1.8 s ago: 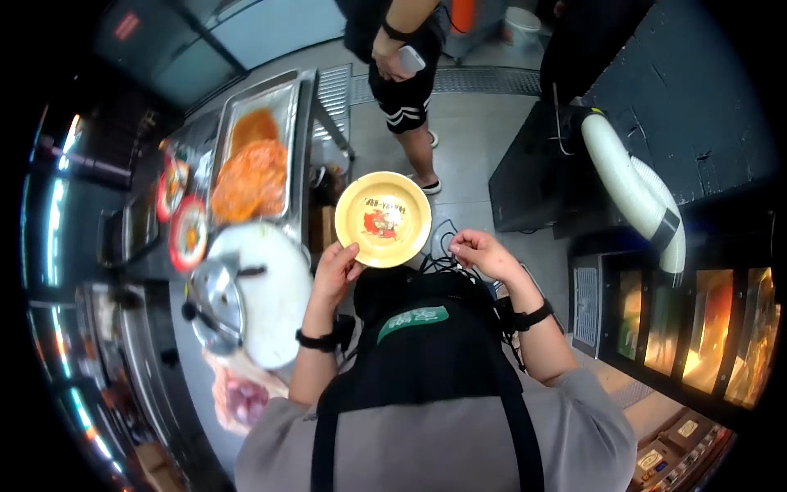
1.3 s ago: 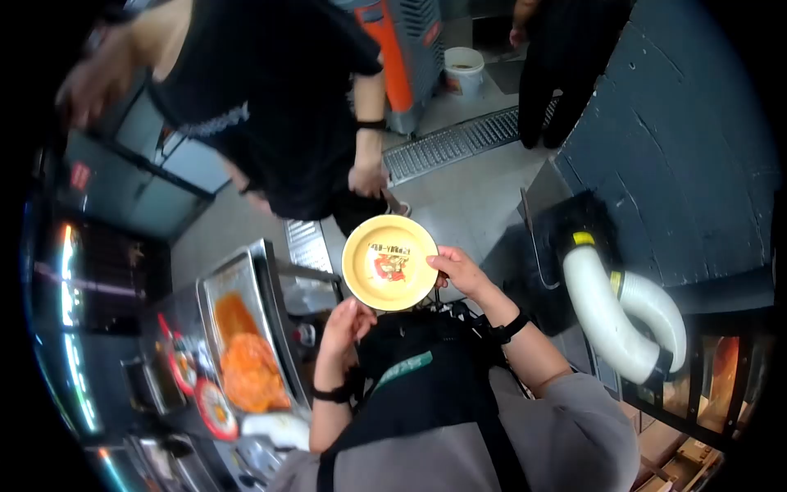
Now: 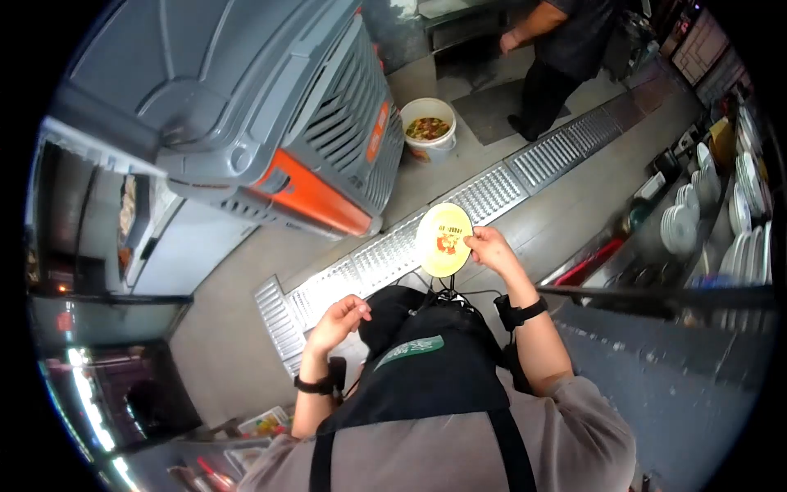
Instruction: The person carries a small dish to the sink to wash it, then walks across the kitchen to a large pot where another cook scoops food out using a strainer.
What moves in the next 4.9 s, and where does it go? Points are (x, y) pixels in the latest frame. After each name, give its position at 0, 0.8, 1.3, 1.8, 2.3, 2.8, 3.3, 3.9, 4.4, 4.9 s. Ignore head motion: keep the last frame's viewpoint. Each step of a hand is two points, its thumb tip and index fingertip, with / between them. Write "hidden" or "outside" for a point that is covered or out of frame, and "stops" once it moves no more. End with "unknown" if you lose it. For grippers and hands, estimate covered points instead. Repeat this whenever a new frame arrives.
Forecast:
small yellow dish with printed picture: (444, 240) (465, 4) outside (427, 1) hidden hidden hidden hidden hidden hidden
left hand: (362, 308)/(367, 312) (422, 75)/(425, 80) (439, 29)/(444, 32) (449, 30)/(452, 30) (492, 89)/(488, 90) (483, 214)/(478, 211) (354, 440)/(352, 432) outside outside outside
right hand: (466, 239)/(469, 249) (481, 9)/(483, 13) outside (445, 12)/(443, 13) (470, 99)/(467, 105) (474, 231)/(475, 237) (371, 427)/(374, 428) outside outside outside

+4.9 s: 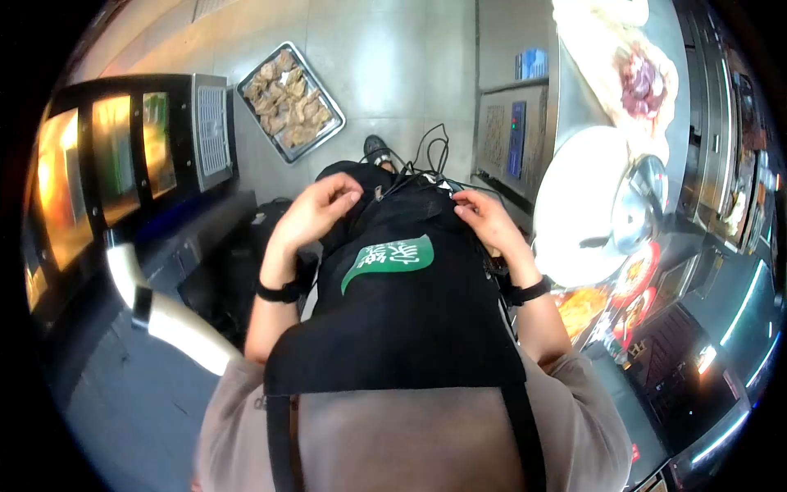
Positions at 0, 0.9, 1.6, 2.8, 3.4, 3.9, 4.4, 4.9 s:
left hand: (358, 195)/(359, 195) outside unknown
right hand: (458, 210)/(457, 198) outside unknown

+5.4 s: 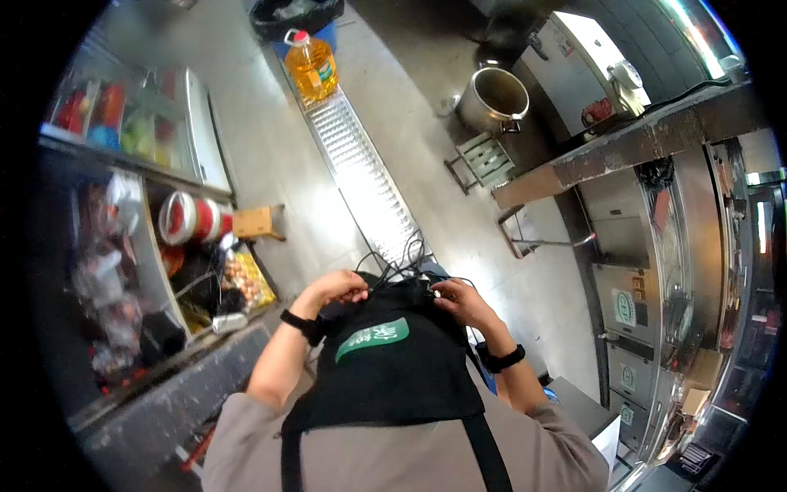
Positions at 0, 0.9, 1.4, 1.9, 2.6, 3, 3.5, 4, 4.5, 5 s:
left hand: (366, 285)/(364, 296) (406, 71)/(404, 76) (379, 9)/(376, 12) outside outside outside outside outside outside outside
right hand: (437, 301)/(435, 290) (436, 59)/(427, 55) outside outside outside outside outside outside outside outside

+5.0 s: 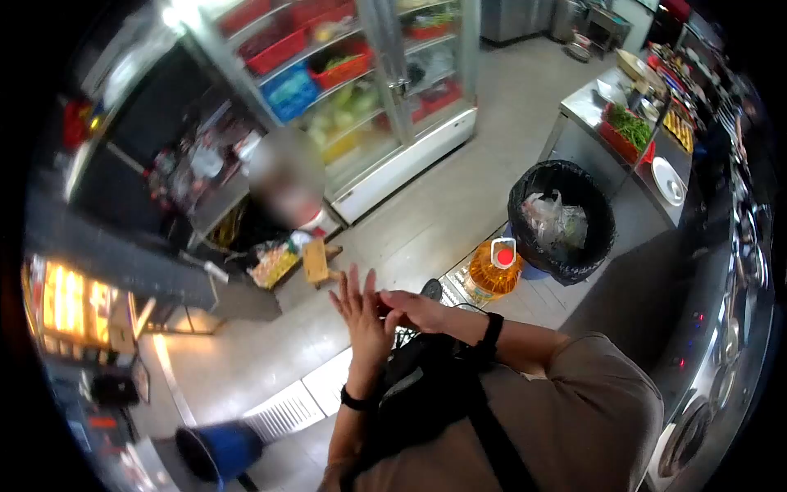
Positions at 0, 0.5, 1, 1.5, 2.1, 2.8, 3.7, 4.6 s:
left hand: (402, 306)/(373, 273) (393, 121)/(390, 112) (433, 39)/(441, 48) (502, 23)/(506, 30) (538, 15)/(540, 22) (565, 6)/(568, 13) outside/(588, 4) (632, 19)/(635, 22)
right hand: (384, 291)/(363, 304) (392, 131)/(377, 136) (433, 64)/(429, 53) (494, 32)/(500, 23) (539, 18)/(543, 13) (567, 9)/(565, 4) (590, 5)/(588, 0) (626, 21)/(627, 21)

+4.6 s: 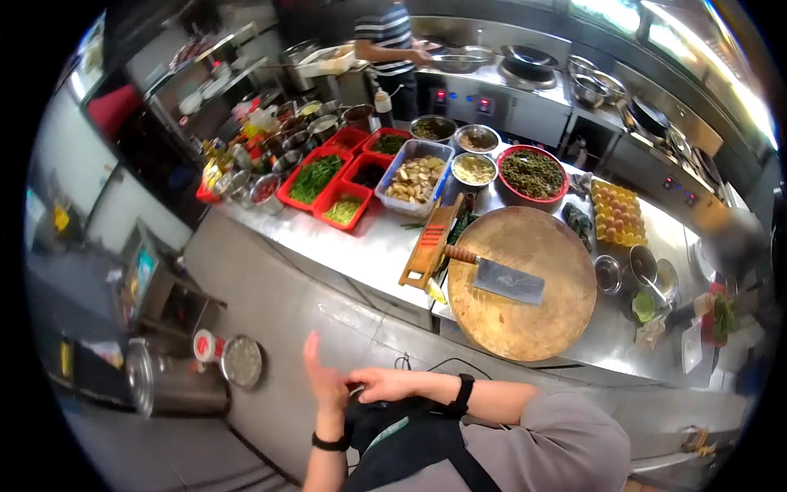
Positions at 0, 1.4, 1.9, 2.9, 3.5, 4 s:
large stainless steel bowl: (457, 58) (457, 58) (457, 58) (348, 216) (364, 248) (377, 248)
left hand: (335, 367)/(316, 338) (318, 271)/(331, 269) (324, 234)/(335, 241) (328, 248)/(332, 248) (339, 275)/(346, 271) (364, 315)/(371, 316)
right hand: (363, 401)/(339, 387) (304, 305)/(301, 295) (313, 315)/(313, 299) (701, 325)/(699, 318) (431, 363)/(437, 354) (447, 412)/(451, 401)

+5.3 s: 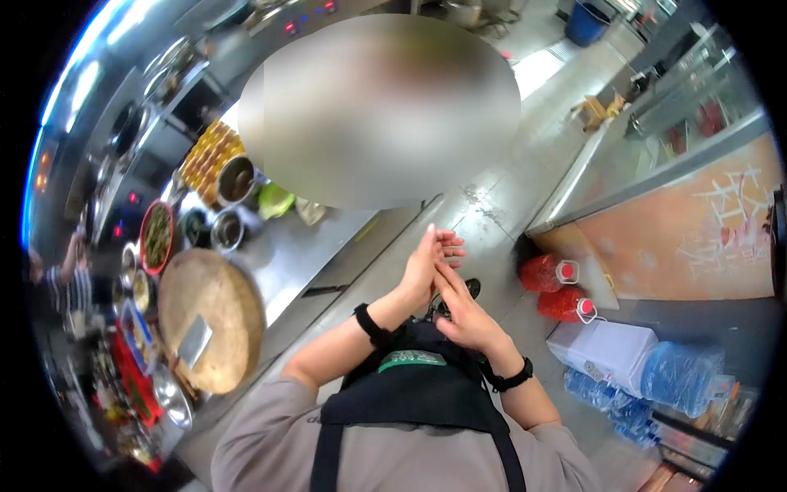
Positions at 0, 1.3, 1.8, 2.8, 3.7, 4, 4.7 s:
left hand: (432, 229)/(454, 237) (581, 27)/(590, 37) outside/(561, 3) outside outside stops
right hand: (440, 317)/(432, 269) (597, 41)/(591, 31) (578, 6)/outside outside outside stops

